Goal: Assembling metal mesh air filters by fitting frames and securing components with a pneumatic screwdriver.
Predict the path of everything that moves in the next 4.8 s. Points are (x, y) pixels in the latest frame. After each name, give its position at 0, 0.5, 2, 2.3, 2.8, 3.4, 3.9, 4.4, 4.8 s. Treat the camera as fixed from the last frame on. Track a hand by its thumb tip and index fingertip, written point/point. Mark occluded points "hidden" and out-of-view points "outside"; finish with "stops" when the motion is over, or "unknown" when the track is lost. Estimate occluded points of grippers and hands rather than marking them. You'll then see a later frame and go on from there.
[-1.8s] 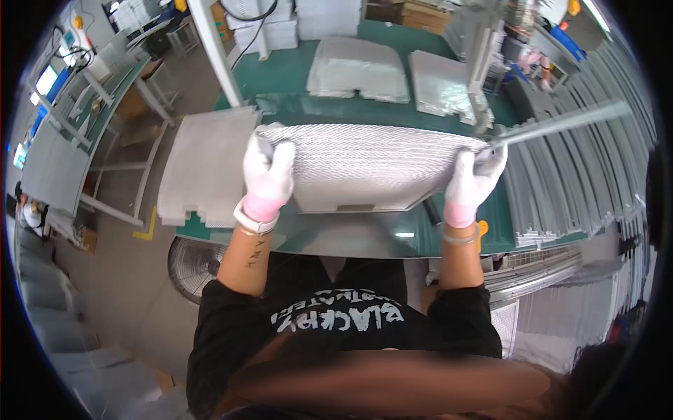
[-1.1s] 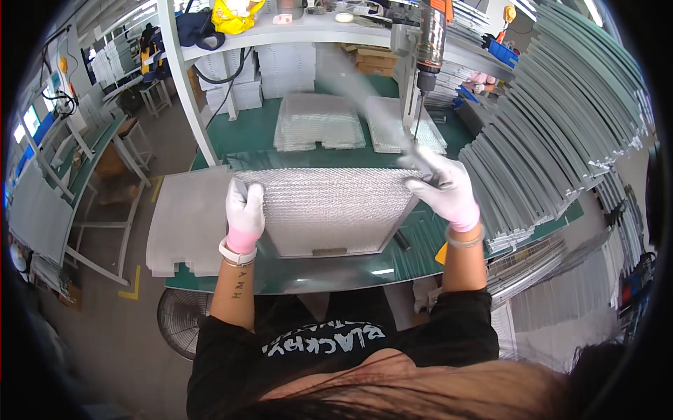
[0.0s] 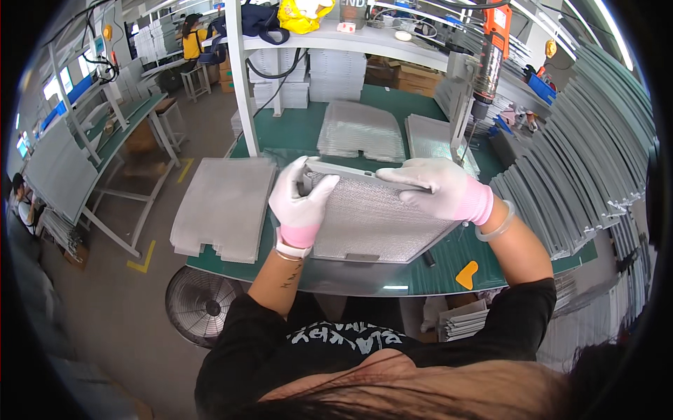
framed metal mesh filter: (370, 215) (366, 217) (325, 207) (326, 207) (324, 206) (332, 204) (329, 199) stops
yellow-tipped mallet: (428, 257) (428, 257) (518, 211) (476, 218) (457, 235) (423, 253) stops
orange pneumatic screwdriver with feeder: (490, 65) (490, 65) (490, 65) (490, 65) (490, 65) (490, 82) (502, 86) (482, 86) (475, 89)
left hand: (335, 179)/(306, 157) (314, 175)/(303, 155) (413, 222)/(410, 196) (414, 222)/(405, 205) (418, 223)/(403, 210) (428, 216)/(409, 217) (426, 203)/(409, 200) (421, 208)/(413, 199) (423, 209)/(417, 196)
right hand: (410, 198)/(382, 175) (407, 196)/(379, 175) (505, 267)/(522, 232) (495, 263)/(500, 232) (467, 271)/(468, 245) (511, 71)/(505, 43) (530, 49)/(508, 34) (510, 52)/(497, 47) (504, 54)/(490, 49)

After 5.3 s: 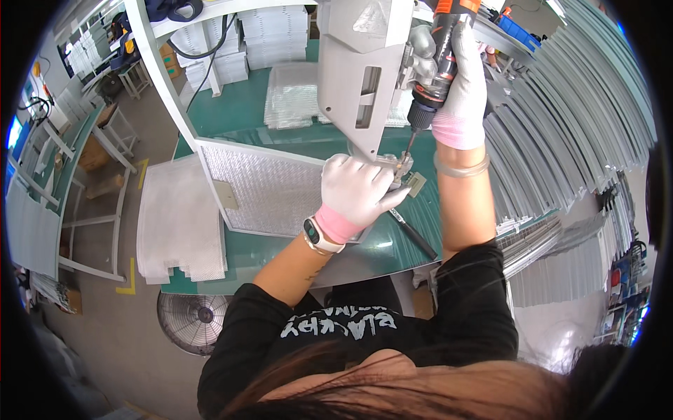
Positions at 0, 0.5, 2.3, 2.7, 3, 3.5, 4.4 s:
framed metal mesh filter: (282, 192) (278, 200) (286, 231) (332, 275) (367, 291) (399, 312) (314, 308)
orange pneumatic screwdriver with feeder: (440, 63) (438, 87) (478, 55) (453, 92) (469, 117) (456, 167) (452, 202)
left hand: (401, 189)/(397, 168) (401, 201)/(397, 187) (365, 250)/(359, 247) (316, 273)/(309, 260) (349, 253)/(337, 252) (376, 294)/(365, 286) (380, 304)/(380, 283)
right hand: (474, 22)/(437, 16) (463, 27)/(379, 7) (523, 17)/outside (494, 56)/(435, 16) (505, 92)/(450, 51) (498, 152)/(442, 101) (471, 234)/(404, 190)

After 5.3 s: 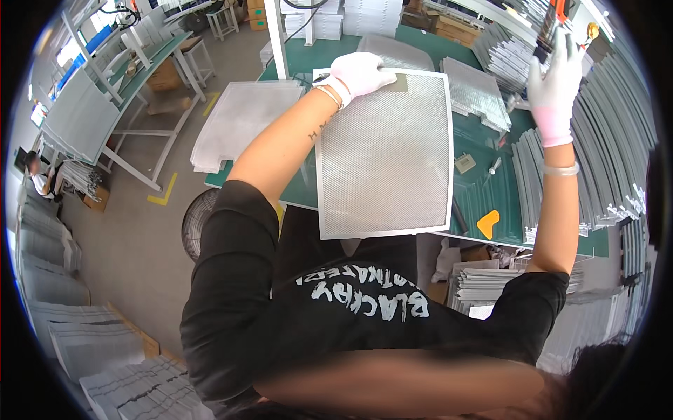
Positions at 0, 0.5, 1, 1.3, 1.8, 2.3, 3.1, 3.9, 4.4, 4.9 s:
framed metal mesh filter: (384, 155) (406, 186) (520, 286) (489, 345) (507, 318) stops
orange pneumatic screwdriver with feeder: (549, 29) (551, 37) (554, 44) stops
fine notched mesh sheet: (242, 121) (242, 121) (242, 121) (248, 120) (256, 116) (362, 152) (362, 159) stops
shiny notched mesh sheet: (397, 52) (397, 52) (397, 52) (397, 52) (397, 52) (397, 52) (397, 52) (376, 110) (363, 143) (363, 144)
left hand: (393, 79)/(378, 74) (442, 113)/(425, 101) (288, 140)/(269, 111) (263, 161)/(236, 146) (220, 135)/(216, 136) (376, 209)/(367, 189) (371, 62)/(361, 51) (331, 156)/(313, 134) (324, 186)/(307, 164) (323, 187)/(306, 166)
right hand: (538, 53)/(557, 25) (487, 147)/(500, 104) (519, 340)/(515, 337) (473, 392)/(469, 392) (492, 334)/(503, 333) (389, 171)/(394, 153) (419, 67)/(425, 55) (418, 163)/(426, 139) (394, 192)/(409, 168) (393, 193)/(407, 169)

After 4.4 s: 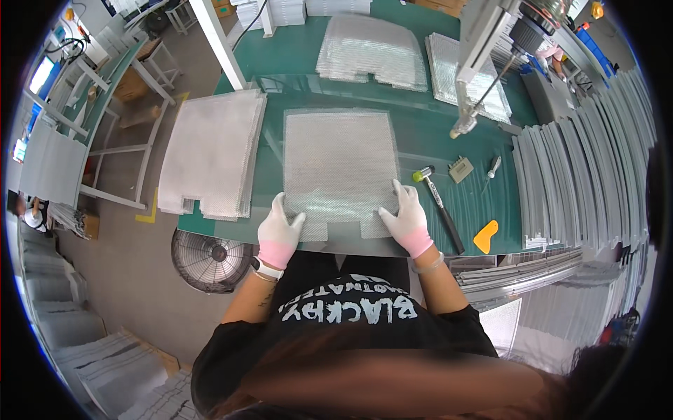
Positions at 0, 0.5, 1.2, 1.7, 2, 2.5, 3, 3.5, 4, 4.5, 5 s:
coarse notched mesh sheet: (463, 76) (463, 76) (445, 67) (454, 68) (467, 31) (346, 130) (348, 164) (350, 162) stops
left hand: (303, 214)/(281, 192) (303, 214)/(281, 192) (297, 212)/(282, 184) (300, 220)/(285, 191) (310, 223)/(301, 193) (301, 198)/(300, 177) (321, 208)/(301, 178) stops
right hand: (382, 211)/(397, 181) (381, 212)/(395, 181) (425, 84)/(439, 86) (450, 73)/(462, 72) (489, 74)/(510, 66) (411, 199)/(439, 162) (390, 212)/(410, 181) (390, 215)/(406, 186) (390, 211)/(402, 187) (389, 211)/(398, 190) (396, 200)/(403, 179)

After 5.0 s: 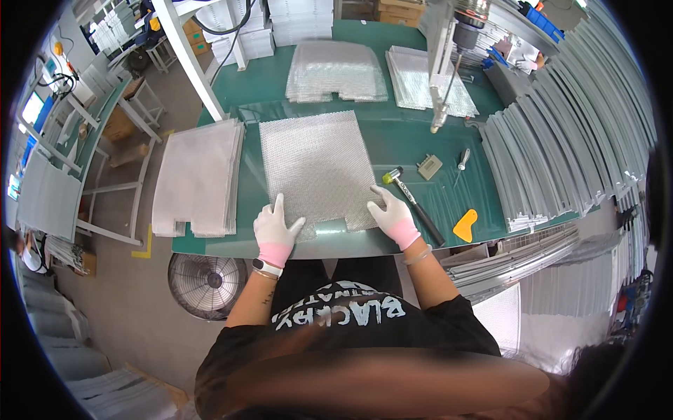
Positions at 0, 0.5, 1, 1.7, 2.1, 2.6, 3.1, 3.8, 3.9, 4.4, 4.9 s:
coarse notched mesh sheet: (318, 170) (314, 168) (313, 168) (314, 166) (315, 173) (327, 199) stops
grey plastic latch: (429, 166) (429, 166) (429, 166) (429, 166) (429, 166) (433, 165) (358, 263) (339, 270) (340, 270) (337, 271) (334, 266)
left hand: (302, 221)/(279, 195) (300, 220)/(274, 195) (300, 220)/(275, 195) (300, 220)/(275, 195) (300, 219)/(278, 193) (306, 245)/(293, 214) (317, 263)/(330, 265) (317, 266)/(328, 263) (319, 266)/(329, 266) (326, 268)/(336, 270) (320, 267)/(329, 264)
right hand: (370, 204)/(375, 184) (375, 214)/(379, 179) (371, 200)/(376, 183) (373, 206)/(374, 182) (371, 203)/(369, 192) (426, 171)/(430, 152) (369, 270)/(371, 259) (346, 269)/(338, 263) (344, 269)/(340, 263) (360, 258)/(354, 263) (355, 259)/(353, 265)

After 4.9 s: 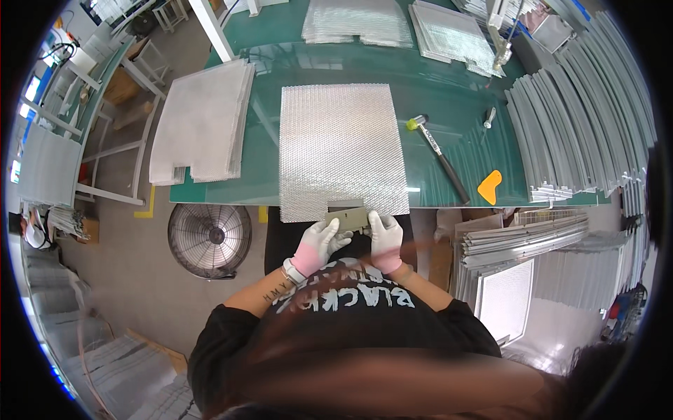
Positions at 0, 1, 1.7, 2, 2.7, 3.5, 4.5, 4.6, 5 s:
coarse notched mesh sheet: (342, 150) (351, 169) (350, 119) (345, 128) (345, 128) (345, 128) (335, 95) (336, 104) (342, 111)
grey plastic latch: (347, 219) (383, 236) (354, 190) (343, 174) (343, 174) (343, 174) (330, 134) (334, 145) (345, 152)
bendable aluminium frame strip: hidden hidden hidden (507, 244) (400, 233) (406, 219) (397, 202) (410, 204) (419, 210)
left hand: (332, 220)/(341, 217) (386, 215)/(396, 189) (367, 180)/(378, 158) (365, 252)/(377, 240) (179, 190)/(217, 177) (353, 221)/(356, 209) (385, 137)/(388, 137) (388, 144)/(393, 143) (288, 163)/(287, 152)
right hand: (371, 212)/(368, 220) (396, 219)/(390, 215) (454, 235)/(455, 231) (473, 238)/(471, 234) (502, 225)/(488, 218) (410, 162)/(402, 159) (398, 178)/(400, 154) (400, 159)/(399, 139) (399, 150)/(399, 149)

